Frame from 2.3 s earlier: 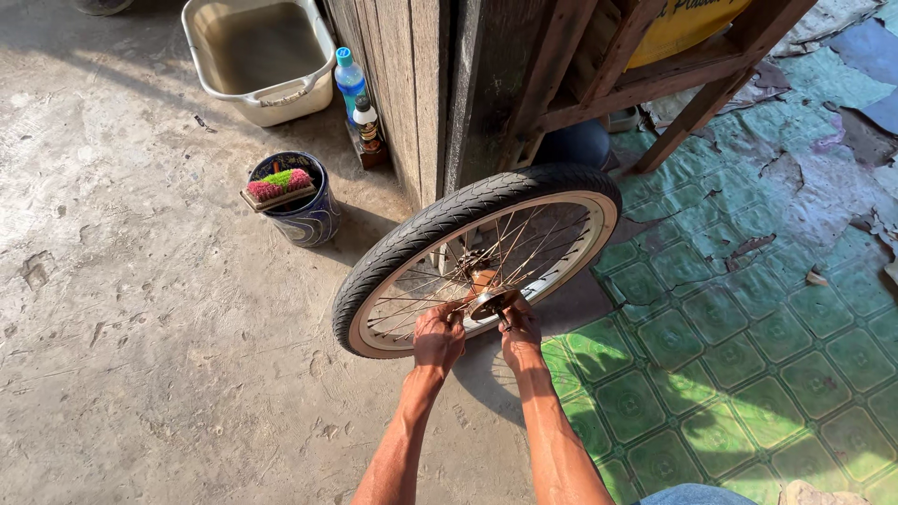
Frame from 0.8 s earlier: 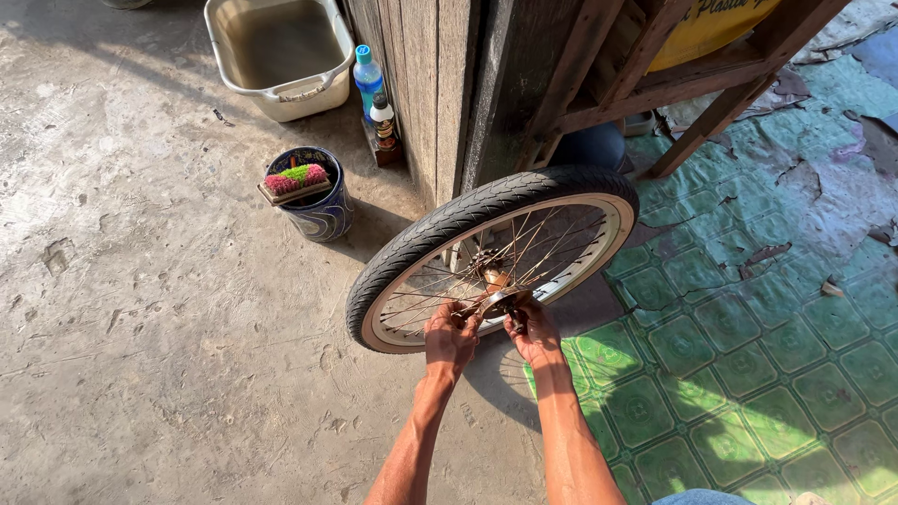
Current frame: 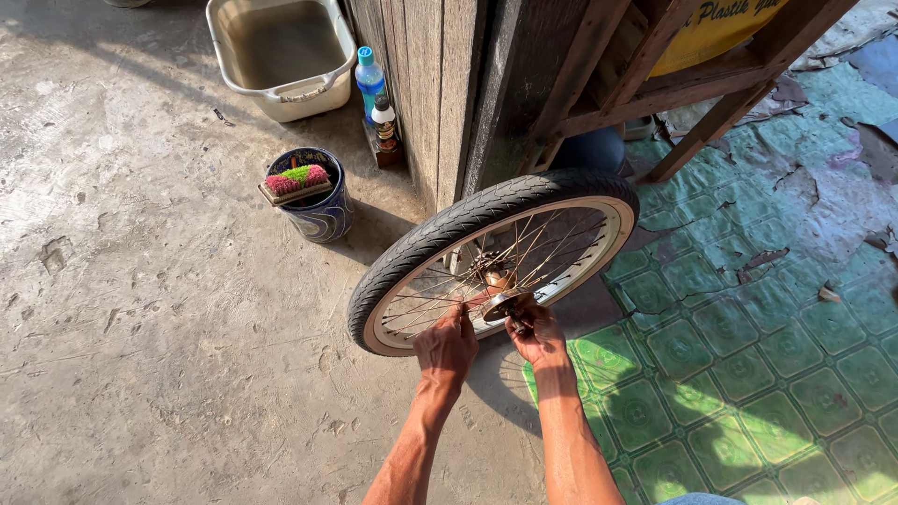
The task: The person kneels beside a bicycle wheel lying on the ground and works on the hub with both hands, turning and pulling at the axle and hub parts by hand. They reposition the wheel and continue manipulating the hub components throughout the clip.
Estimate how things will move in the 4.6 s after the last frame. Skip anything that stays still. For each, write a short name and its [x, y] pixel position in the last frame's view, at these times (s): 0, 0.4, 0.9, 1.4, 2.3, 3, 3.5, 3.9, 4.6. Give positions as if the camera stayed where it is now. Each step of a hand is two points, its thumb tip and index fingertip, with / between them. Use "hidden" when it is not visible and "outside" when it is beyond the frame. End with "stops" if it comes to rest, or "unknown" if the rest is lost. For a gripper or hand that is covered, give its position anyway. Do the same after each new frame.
thin blue-and-brown sandpaper strip: [477, 297] [479, 298] [474, 300] [480, 298] [471, 287] [465, 287] [466, 284] [460, 280] [456, 273]
left hand: [466, 313]/[463, 305] [466, 303]/[467, 306] [458, 316]/[462, 307] [466, 304]/[471, 326] [439, 304]/[441, 326] [430, 300]/[439, 312] [437, 305]/[443, 307] [432, 287]/[438, 296] [426, 281]/[429, 293]
right hand: [521, 298]/[521, 298] [522, 301]/[521, 302] [526, 302]/[520, 299] [515, 296]/[523, 296] [522, 289]/[527, 289] [515, 297]/[507, 278] [523, 290]/[525, 293] [525, 285]/[521, 282] [519, 279]/[518, 283]

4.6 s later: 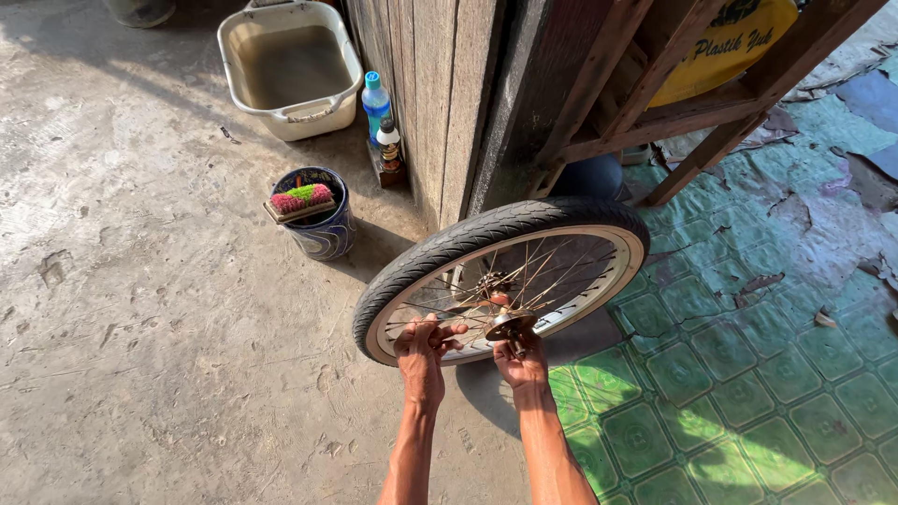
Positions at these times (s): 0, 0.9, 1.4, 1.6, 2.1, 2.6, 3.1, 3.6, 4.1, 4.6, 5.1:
thin blue-and-brown sandpaper strip: [460, 310] [464, 304] [478, 306] [483, 298] [489, 293] [491, 295] [493, 294] [494, 297] [495, 298] [497, 283] [506, 279]
left hand: [430, 317]/[433, 329] [430, 315]/[431, 331] [444, 318]/[454, 323] [445, 313]/[455, 318] [438, 308]/[450, 316] [446, 312]/[455, 323] [455, 311]/[454, 321] [464, 305]/[459, 327] [467, 305]/[465, 327] [470, 289]/[468, 310] [478, 279]/[475, 302]
right hand: [520, 313]/[519, 318] [554, 324]/[559, 316] [531, 303]/[522, 290] [527, 300]/[516, 284] [533, 296]/[527, 285] [544, 282]/[542, 286] [537, 286]/[550, 278] [540, 291]/[541, 290] [542, 300]/[523, 301] [558, 303]/[547, 275] [566, 320]/[558, 314]

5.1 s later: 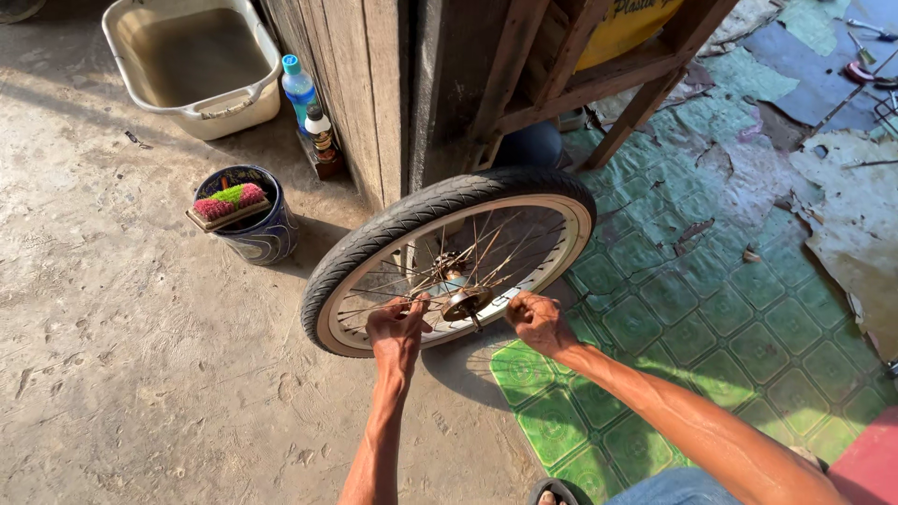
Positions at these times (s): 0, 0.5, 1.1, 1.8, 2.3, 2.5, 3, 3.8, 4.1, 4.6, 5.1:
bicycle wheel with black tire: [450, 272] [450, 272] [450, 272] [467, 291] [466, 294] [467, 296] [468, 295] [465, 291] stops
thin blue-and-brown sandpaper strip: [450, 283] [463, 264] [482, 253] [456, 307] [454, 314] [454, 316] [456, 312] [462, 310] stops
left hand: [421, 289]/[421, 312] [441, 274]/[440, 296] [463, 262]/[462, 275] [441, 312]/[432, 326] [428, 327]/[416, 328] [425, 333]/[429, 324] [436, 345]/[438, 327] [439, 345]/[446, 321] [437, 353]/[434, 319] [445, 342]/[449, 342] [439, 318]/[449, 325]
right hand: [514, 314]/[506, 309] [504, 278]/[506, 266] [530, 263]/[525, 255] [495, 313]/[494, 307] [489, 313]/[483, 313] [491, 319]/[486, 316] [476, 325]/[472, 321] [473, 316]/[463, 311] [476, 314]/[464, 311] [475, 316]/[464, 314] [474, 307]/[462, 312]

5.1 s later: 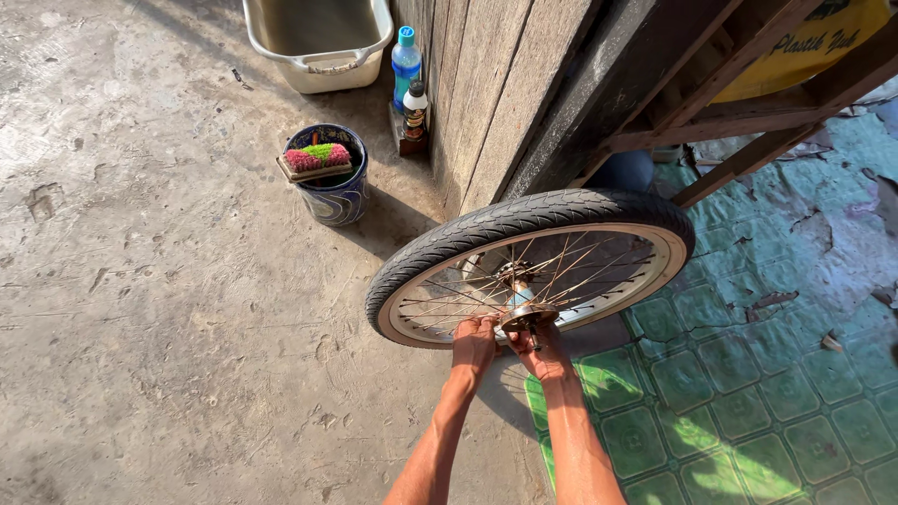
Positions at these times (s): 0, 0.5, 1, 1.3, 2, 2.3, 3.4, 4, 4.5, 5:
bicycle wheel with black tire: [525, 281] [522, 278] [523, 278] [524, 279] [528, 283] [528, 283] [509, 278] [506, 287] [494, 288] [498, 289]
thin blue-and-brown sandpaper strip: [519, 299] [521, 292] [523, 295] [521, 295] [507, 295] [520, 296] [499, 291] [497, 300] stops
left hand: [492, 307]/[500, 317] [498, 308]/[498, 313] [483, 301]/[485, 304] [484, 312]/[480, 299] [482, 298]/[482, 308] [497, 304]/[499, 309] [460, 299]/[465, 307] [464, 309]/[466, 324] [462, 312]/[463, 325] [460, 317]/[460, 322]
right hand: [535, 305]/[518, 307] [530, 297]/[514, 301] [537, 311]/[533, 308] [531, 314]/[531, 306] [543, 303]/[541, 306] [551, 312]/[545, 315] [526, 306]/[526, 306] [521, 318]/[518, 316] [520, 318]/[520, 324] [515, 327]/[519, 329]

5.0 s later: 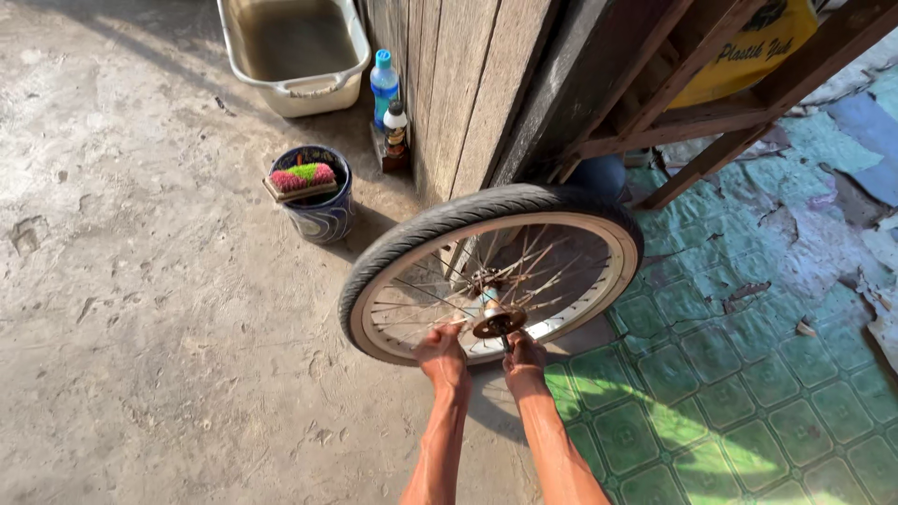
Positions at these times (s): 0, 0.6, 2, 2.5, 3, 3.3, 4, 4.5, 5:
thin blue-and-brown sandpaper strip: [485, 297] [477, 299] [470, 302] [475, 297] [467, 294] [464, 294] [475, 308] stops
left hand: [455, 313]/[456, 319] [449, 313]/[453, 318] [441, 311]/[444, 319] [444, 315]/[444, 321] [430, 295]/[433, 300] [426, 301]/[435, 315] [443, 325]/[444, 337] [444, 320]/[446, 330] [443, 325]/[442, 339]
right hand: [509, 323]/[513, 325] [507, 327]/[506, 335] [501, 312]/[489, 318] [498, 323]/[495, 328] [499, 307]/[500, 310] [503, 309]/[501, 312] [502, 331]/[503, 338] [500, 334]/[505, 346] [503, 337]/[504, 336]

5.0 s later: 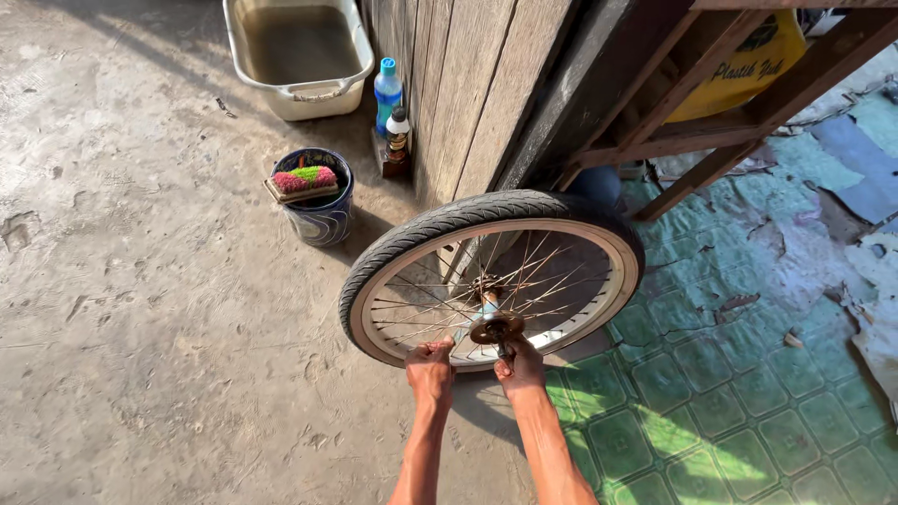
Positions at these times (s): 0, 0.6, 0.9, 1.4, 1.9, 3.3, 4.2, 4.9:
bicycle wheel with black tire: [490, 292] [495, 296] [496, 294] [498, 283] [491, 281] [487, 278] [502, 319] [513, 325]
thin blue-and-brown sandpaper strip: [484, 311] [489, 313] [481, 308] [485, 301] [483, 297] [462, 374] [601, 354] [564, 384]
left hand: [452, 325]/[450, 339] [455, 328]/[456, 336] [450, 318]/[449, 325] [460, 309]/[462, 312] [447, 309]/[448, 319] [423, 287]/[426, 286] [487, 287]/[457, 279] [504, 288]/[473, 280]
right hand: [508, 340]/[509, 338] [506, 342]/[508, 345] [508, 339]/[513, 344] [507, 331]/[501, 330] [506, 343]/[508, 333] [472, 384]/[475, 382] [595, 352]/[579, 340] [557, 327]/[545, 322]

